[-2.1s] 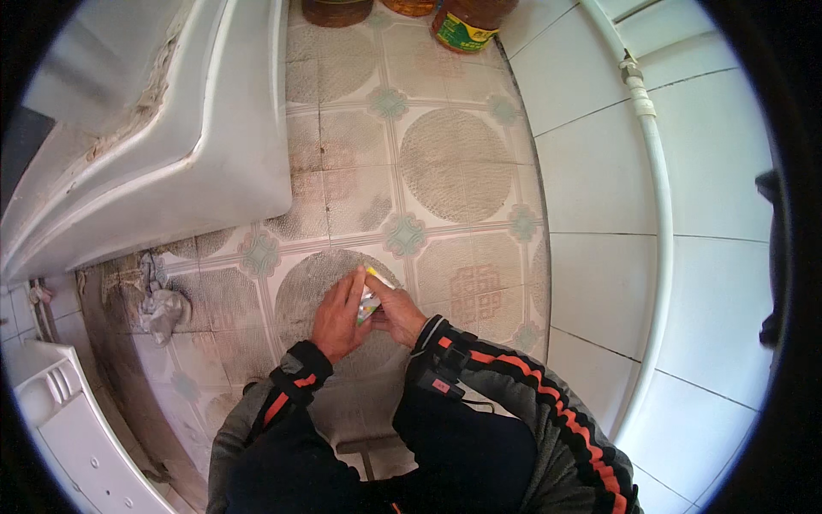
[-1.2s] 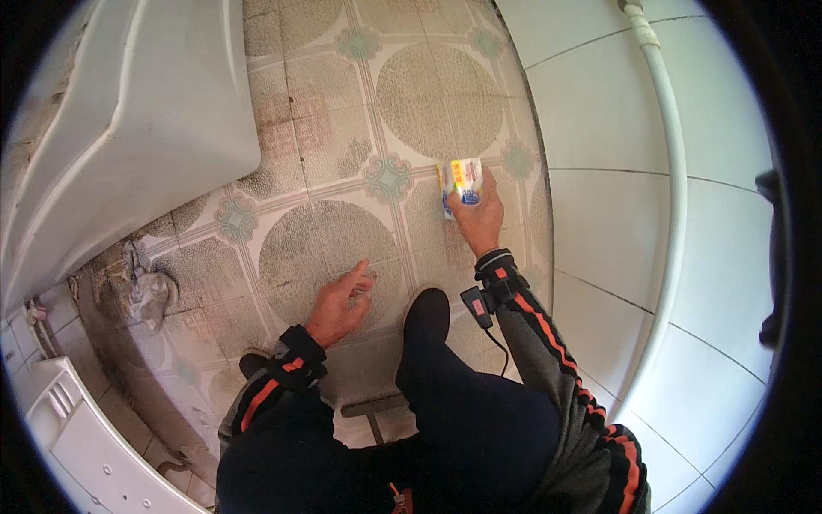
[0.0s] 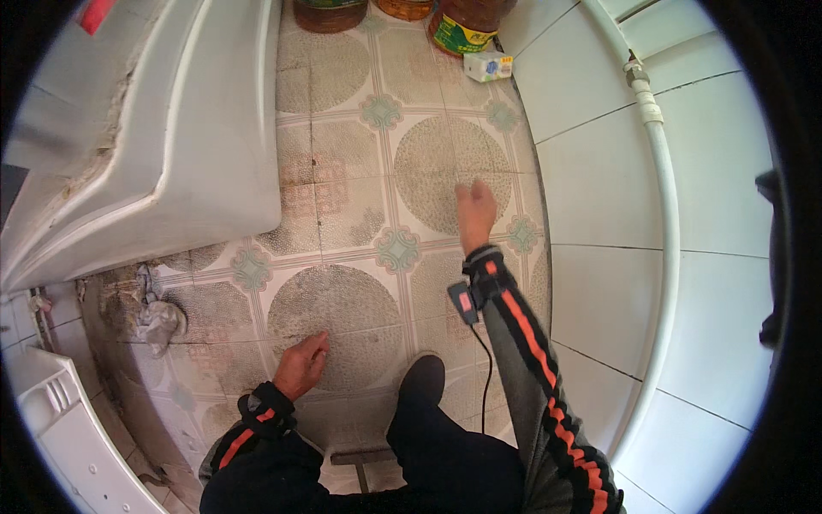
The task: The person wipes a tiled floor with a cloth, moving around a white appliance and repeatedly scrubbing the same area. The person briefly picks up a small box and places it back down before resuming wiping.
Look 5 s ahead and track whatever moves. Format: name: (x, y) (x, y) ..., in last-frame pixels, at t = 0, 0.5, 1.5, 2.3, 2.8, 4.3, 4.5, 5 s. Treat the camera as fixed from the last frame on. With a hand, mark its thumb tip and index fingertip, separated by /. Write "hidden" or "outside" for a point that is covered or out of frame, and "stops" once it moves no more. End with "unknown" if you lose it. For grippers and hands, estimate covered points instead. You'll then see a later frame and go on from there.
dirty gray cloth: (161, 323) (161, 323) (145, 298) (138, 314) (156, 343) (115, 295) (123, 311) (121, 298)
left hand: (322, 355)/(328, 337) (275, 352)/(275, 337) (183, 287)/(167, 281) (154, 317)/(146, 307) (196, 354)/(169, 344) (132, 291)/(116, 281) (163, 323)/(151, 309) (146, 295)/(129, 288)
right hand: (457, 187)/(474, 183) (457, 258)/(459, 246) (325, 417)/(312, 402) (325, 417)/(315, 405) (324, 415)/(318, 404) (331, 411)/(327, 401) (323, 411)/(321, 401) (317, 405)/(316, 397)

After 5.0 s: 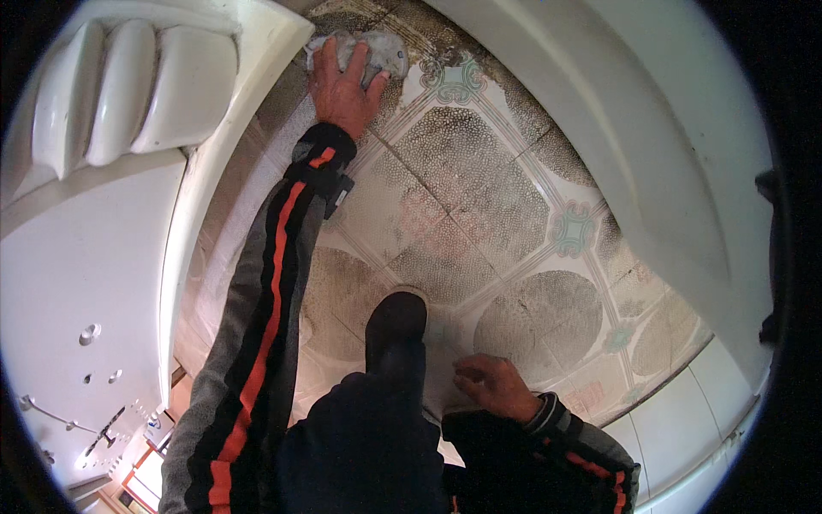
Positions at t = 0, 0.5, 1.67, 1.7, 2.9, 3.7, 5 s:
dirty gray cloth: (372, 54) (367, 48) (375, 30) (389, 42) (330, 11) (390, 3) (348, 12)
left hand: (374, 74)/(363, 45) (347, 62)/(335, 51) (355, 49)/(348, 38) (371, 62)/(368, 48) (329, 25)/(321, 15) (384, 16)/(381, 1) (345, 14)/outside

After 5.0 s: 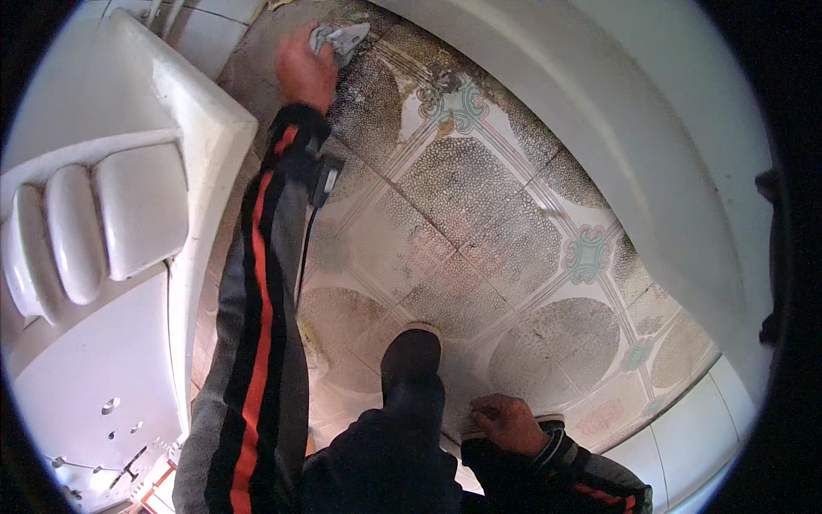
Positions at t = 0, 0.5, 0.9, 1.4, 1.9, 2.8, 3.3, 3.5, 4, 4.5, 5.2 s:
dirty gray cloth: (338, 41) (345, 87) (400, 137) (449, 142) (423, 98) (389, 111) (366, 84) (350, 46) (380, 83) (357, 105) (309, 56)
left hand: (335, 43)/(323, 24) (329, 85)/(327, 63) (378, 128)/(382, 108) (438, 153)/(444, 134) (396, 115)/(401, 98) (361, 108)/(362, 90) (346, 90)/(349, 70) (340, 66)/(333, 49) (356, 100)/(354, 88) (342, 113)/(332, 97) (303, 66)/(293, 60)

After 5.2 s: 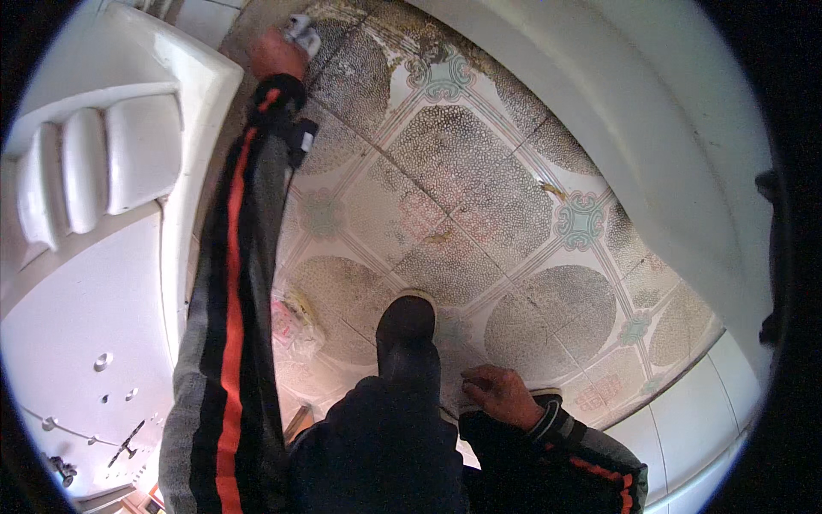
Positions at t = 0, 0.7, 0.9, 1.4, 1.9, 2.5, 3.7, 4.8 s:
dirty gray cloth: (301, 35) (382, 127) (365, 34) (406, 29) (460, 61) (520, 236) (614, 496) (547, 226)
left hand: (295, 45)/(285, 39) (359, 127)/(358, 112) (357, 59)/(348, 44) (392, 44)/(385, 26) (434, 68)/(431, 54) (529, 182)/(573, 167) unknown
right hand: (467, 388)/(466, 380) (462, 386)/(461, 375) (466, 387)/(465, 377) (464, 385)/(464, 375) (463, 384)/(462, 373) (579, 482)/(599, 449) outside/(717, 445) (571, 168)/(547, 177)

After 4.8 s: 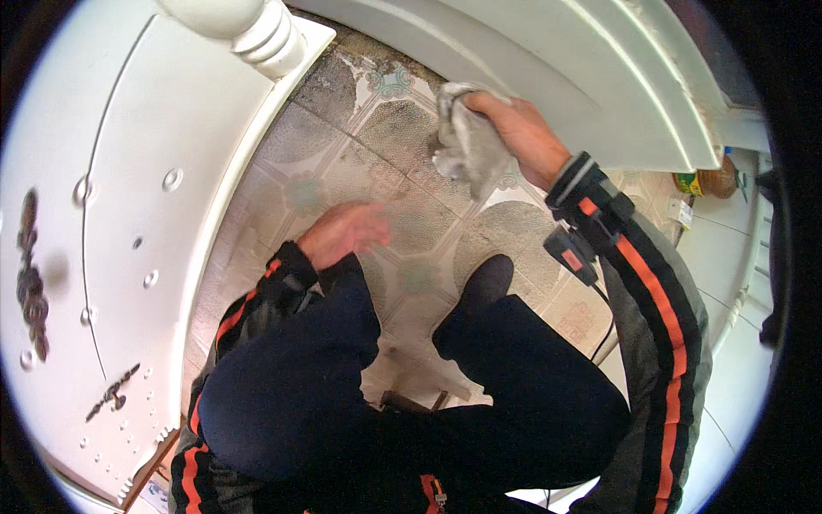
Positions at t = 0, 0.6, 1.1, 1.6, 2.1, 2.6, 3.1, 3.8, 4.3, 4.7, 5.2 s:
dirty gray cloth: (467, 139) (396, 96) (394, 94) (400, 109) (389, 107) (580, 74) (407, 139) (396, 84) (388, 82) (380, 76) (372, 66)
left hand: (371, 208)/(385, 210) (353, 229)/(366, 230) (367, 235)/(381, 236) (356, 231)/(370, 230) (359, 233)/(371, 232) (359, 225)/(370, 225) (354, 232)/(363, 230) (371, 242)/(378, 243) (380, 244)/(388, 245) stops
right hand: (469, 96)/(461, 114) (401, 143)/(395, 105) (396, 120)/(398, 86) (412, 113)/(411, 102) (398, 112)/(405, 101) (602, 75)/(549, 67) (408, 154)/(436, 129) (405, 116)/(399, 92) (392, 95)/(392, 88) (385, 90)/(386, 82) (382, 81)/(380, 68)

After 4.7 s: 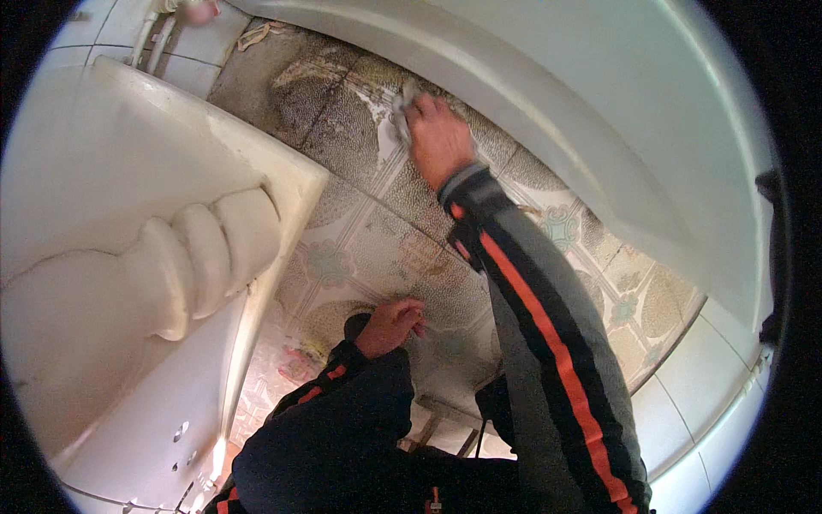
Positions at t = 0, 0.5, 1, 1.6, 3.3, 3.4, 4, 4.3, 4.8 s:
dirty gray cloth: (407, 111) (396, 100) (410, 127) (405, 99) (410, 115) (409, 107) (391, 92) (404, 109) (384, 88)
right hand: (415, 130)/(415, 117) (411, 121)/(406, 103) (418, 157)/(414, 133) (418, 127)/(413, 102) (407, 137)/(410, 112) (404, 134)/(407, 109) (400, 120)/(400, 90) (408, 138)/(417, 99) (389, 111)/(394, 79)

